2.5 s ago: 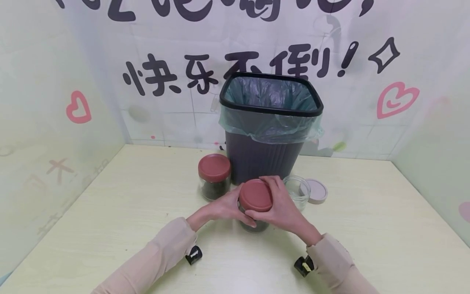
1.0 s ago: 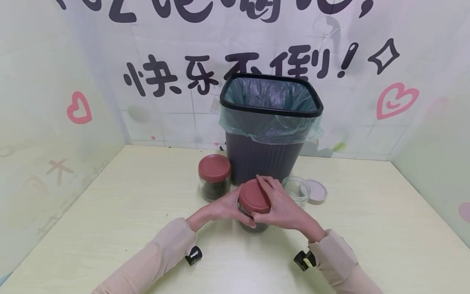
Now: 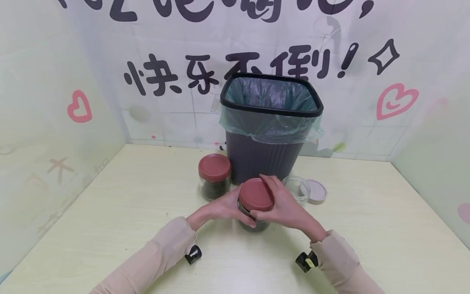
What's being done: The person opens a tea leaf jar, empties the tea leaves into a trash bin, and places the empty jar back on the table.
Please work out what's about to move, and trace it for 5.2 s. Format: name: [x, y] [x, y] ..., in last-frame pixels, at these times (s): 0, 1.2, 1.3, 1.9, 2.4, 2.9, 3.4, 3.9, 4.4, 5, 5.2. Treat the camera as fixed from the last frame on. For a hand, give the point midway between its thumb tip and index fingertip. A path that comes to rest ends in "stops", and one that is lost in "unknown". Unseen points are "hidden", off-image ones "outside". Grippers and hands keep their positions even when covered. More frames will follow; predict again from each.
clear tea jar: [254, 220] [257, 209] [257, 209] [257, 209] [257, 208] [251, 201] [233, 167] [196, 117] [207, 74] [235, 62] [241, 64]
red jar lid: [256, 194] [324, 214] [323, 219] [313, 218] [315, 217] [319, 219] stops
left hand: [251, 203] [249, 206] [249, 206] [249, 209] [249, 208] [245, 202] [227, 172] [192, 120] [194, 80] [221, 62] [226, 62]
right hand: [249, 193] [317, 216] [316, 221] [307, 221] [307, 217] [316, 190] [319, 142] [312, 106] [302, 98] [298, 104] [301, 104]

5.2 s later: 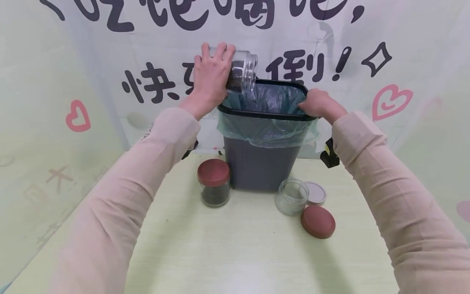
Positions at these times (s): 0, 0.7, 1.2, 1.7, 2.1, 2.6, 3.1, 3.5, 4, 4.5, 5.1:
clear tea jar: [236, 70] [248, 73] [250, 71] [250, 68] [250, 67] [250, 69] [251, 69] [257, 80] [259, 83] stops
left hand: [222, 68] [235, 68] [238, 65] [243, 61] [246, 60] [249, 65] [253, 67] [255, 79] [260, 81] [251, 76] [254, 85]

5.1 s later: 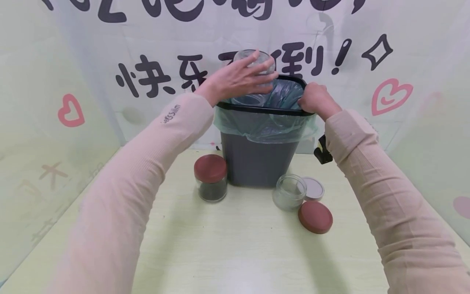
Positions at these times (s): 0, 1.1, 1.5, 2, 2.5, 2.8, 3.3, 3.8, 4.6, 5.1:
clear tea jar: [253, 78] [252, 71] [247, 64] [231, 51] [212, 50] [194, 63] [178, 101] [199, 140] [239, 179] [251, 198]
left hand: [252, 79] [249, 73] [247, 63] [221, 44] [203, 59] [191, 70] [178, 103] [196, 142] [235, 183] [244, 199]

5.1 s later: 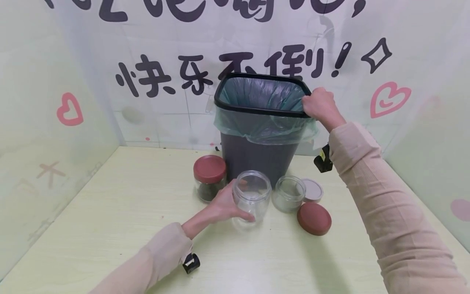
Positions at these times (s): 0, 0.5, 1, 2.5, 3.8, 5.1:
clear tea jar: [251, 198] [252, 201] [258, 200] [279, 193] stops
small empty clear jar: [289, 194] [289, 194] [289, 194] [304, 186] stops
small white lid: [311, 190] [311, 190] [311, 190] [322, 186] stops
left hand: [244, 200] [243, 204] [249, 203] [266, 198] [252, 178] [183, 180]
right hand: [303, 100] [303, 100] [303, 101] [303, 100] [312, 105] [236, 180]

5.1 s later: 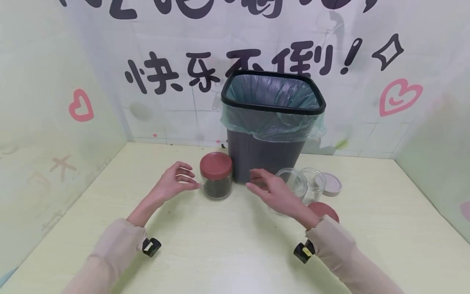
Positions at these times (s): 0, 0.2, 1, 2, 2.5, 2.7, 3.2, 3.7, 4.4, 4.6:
clear tea jar: [217, 185] [217, 185] [217, 186] [237, 208] [240, 213] stops
red jar lid: [216, 165] [216, 165] [217, 166] [237, 185] [241, 189] [241, 189] stops
left hand: [190, 177] [193, 176] [208, 178] [230, 195] [239, 198] [240, 199] stops
right hand: [242, 178] [234, 177] [222, 175] [231, 183] [232, 186] [233, 187] [233, 190] [234, 189] [233, 192] [233, 194]

